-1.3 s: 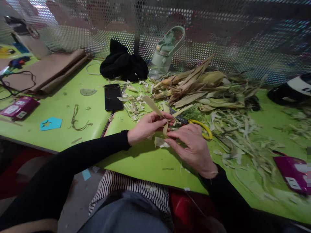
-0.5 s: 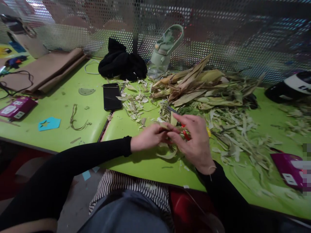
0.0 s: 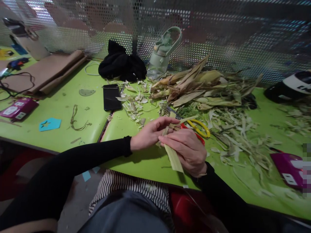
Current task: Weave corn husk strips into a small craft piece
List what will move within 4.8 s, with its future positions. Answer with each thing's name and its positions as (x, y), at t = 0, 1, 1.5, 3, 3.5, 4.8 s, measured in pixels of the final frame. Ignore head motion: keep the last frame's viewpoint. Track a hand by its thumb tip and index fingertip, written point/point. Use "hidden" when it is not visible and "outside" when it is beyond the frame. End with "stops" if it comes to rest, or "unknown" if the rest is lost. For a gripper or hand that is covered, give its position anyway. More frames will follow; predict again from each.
woven pale corn husk strips: (169, 135) (176, 126) (174, 125) (167, 127) (161, 126) (165, 124)
left hand: (174, 130)/(179, 124) (171, 129)/(179, 127) (175, 127)/(173, 128) (169, 124)/(173, 131) (169, 120)/(164, 130) (166, 128)/(166, 127)
right hand: (166, 143)/(158, 138) (184, 122)/(177, 122) (174, 125)/(174, 124) (174, 120)/(175, 127) (161, 138)/(157, 135) (165, 133)/(165, 134)

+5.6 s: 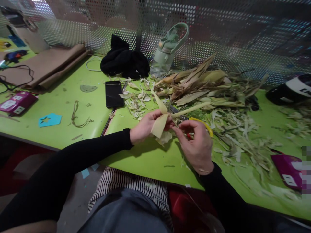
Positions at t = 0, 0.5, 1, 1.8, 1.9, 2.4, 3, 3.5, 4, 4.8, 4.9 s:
woven pale corn husk strips: (168, 117) (168, 119) (170, 125) (171, 129) (170, 131) (174, 130) (171, 133) (171, 132) (170, 134) (176, 134) (177, 135)
left hand: (172, 118)/(171, 118) (172, 117)/(174, 117) (170, 125)/(174, 126) (170, 134)/(167, 139) (170, 137)/(164, 139) (178, 133)/(175, 138) (174, 133)/(174, 139) (172, 135)/(174, 138) (170, 136)/(173, 140) (172, 133)/(180, 133) (172, 133)/(180, 132)
right hand: (174, 127)/(181, 124) (171, 127)/(175, 127) (178, 126)/(173, 123) (171, 131)/(171, 132) (169, 129)/(175, 130) (176, 126)/(175, 126) (176, 130)/(168, 126) (174, 132)/(167, 130) (168, 138)/(162, 129) (183, 133)/(175, 131) (183, 133)/(177, 132)

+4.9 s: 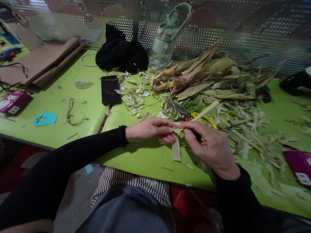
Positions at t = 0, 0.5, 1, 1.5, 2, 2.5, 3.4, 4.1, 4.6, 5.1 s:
left hand: (172, 130)/(181, 128) (174, 128)/(180, 131) (178, 128)/(176, 135) (175, 124)/(175, 134) (172, 132)/(178, 131) (177, 136)/(182, 130) (175, 132)/(181, 129) (172, 132)/(178, 128) (171, 134)/(177, 129) (176, 135)/(174, 131)
right hand: (184, 129)/(177, 128) (182, 127)/(179, 119) (180, 130)/(176, 128) (178, 132)/(172, 126) (182, 131)/(179, 132) (183, 130)/(182, 132) (179, 132)/(175, 134) (182, 129)/(179, 130) (179, 133)/(178, 133) (182, 136)/(187, 139)

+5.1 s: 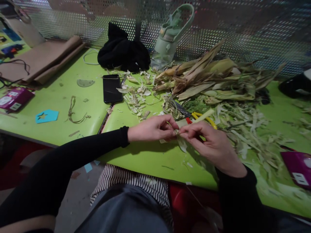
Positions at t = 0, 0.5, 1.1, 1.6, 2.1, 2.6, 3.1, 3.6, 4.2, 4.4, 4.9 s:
woven pale corn husk strips: (177, 132) (177, 131) (176, 131) (174, 130) (178, 129) (177, 105) (176, 102) (182, 113) (177, 113) stops
left hand: (177, 134)/(175, 130) (174, 131)/(173, 127) (174, 133)/(175, 128) (175, 129)/(177, 122) (176, 132)/(179, 121) (176, 107)/(176, 104) (181, 108)/(176, 106) (186, 117)/(179, 118) (183, 104)/(173, 114) (181, 102)/(170, 112) (179, 103)/(171, 109)
right hand: (183, 135)/(188, 138) (179, 132)/(181, 131) (177, 132)/(184, 134) (172, 132)/(172, 127) (171, 132)/(168, 125) (178, 113)/(183, 109) (177, 109)/(178, 113) (187, 105)/(181, 109) (181, 110)/(178, 113) (179, 116)/(175, 119) (184, 121)/(189, 131)

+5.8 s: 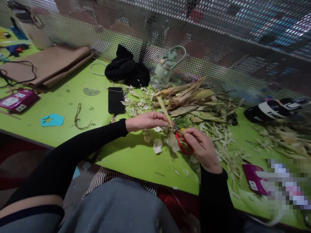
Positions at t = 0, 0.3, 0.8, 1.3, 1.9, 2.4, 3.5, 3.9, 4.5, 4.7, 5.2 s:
woven pale corn husk strips: (172, 127) (174, 129) (172, 132) (174, 134) (172, 130) (174, 130) (174, 132) (174, 127) (175, 131) stops
left hand: (171, 125)/(172, 128) (173, 126)/(173, 130) (169, 133)/(166, 136) (169, 136)/(172, 134) (170, 130)/(162, 136) (174, 131)/(170, 133) (171, 133)/(173, 135) (172, 126)/(172, 126) (176, 131)/(174, 131) (175, 139)/(175, 135) (174, 135)/(170, 134)
right hand: (181, 133)/(180, 136) (168, 133)/(172, 136) (170, 134)/(171, 142) (170, 139)/(174, 150) (175, 135)/(170, 131) (175, 141)/(170, 136) (174, 127)/(169, 135) (177, 128)/(176, 131) (178, 127)/(178, 130) (177, 127)/(177, 129) (177, 132)/(176, 129)

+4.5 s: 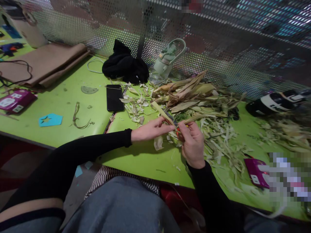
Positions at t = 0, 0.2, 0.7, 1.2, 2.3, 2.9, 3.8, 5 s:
left hand: (177, 127)/(175, 127) (176, 135)/(176, 131) (175, 131)/(170, 130) (168, 128)/(170, 130) (178, 122)/(161, 133) (177, 129)/(172, 136) (173, 123)/(164, 134) (169, 125)/(165, 133)
right hand: (179, 123)/(179, 126) (178, 123)/(177, 125) (177, 128)/(177, 125) (179, 124)/(177, 122) (174, 125)/(175, 134) (178, 123)/(175, 134) (175, 125)/(173, 130) (171, 128)/(173, 132)

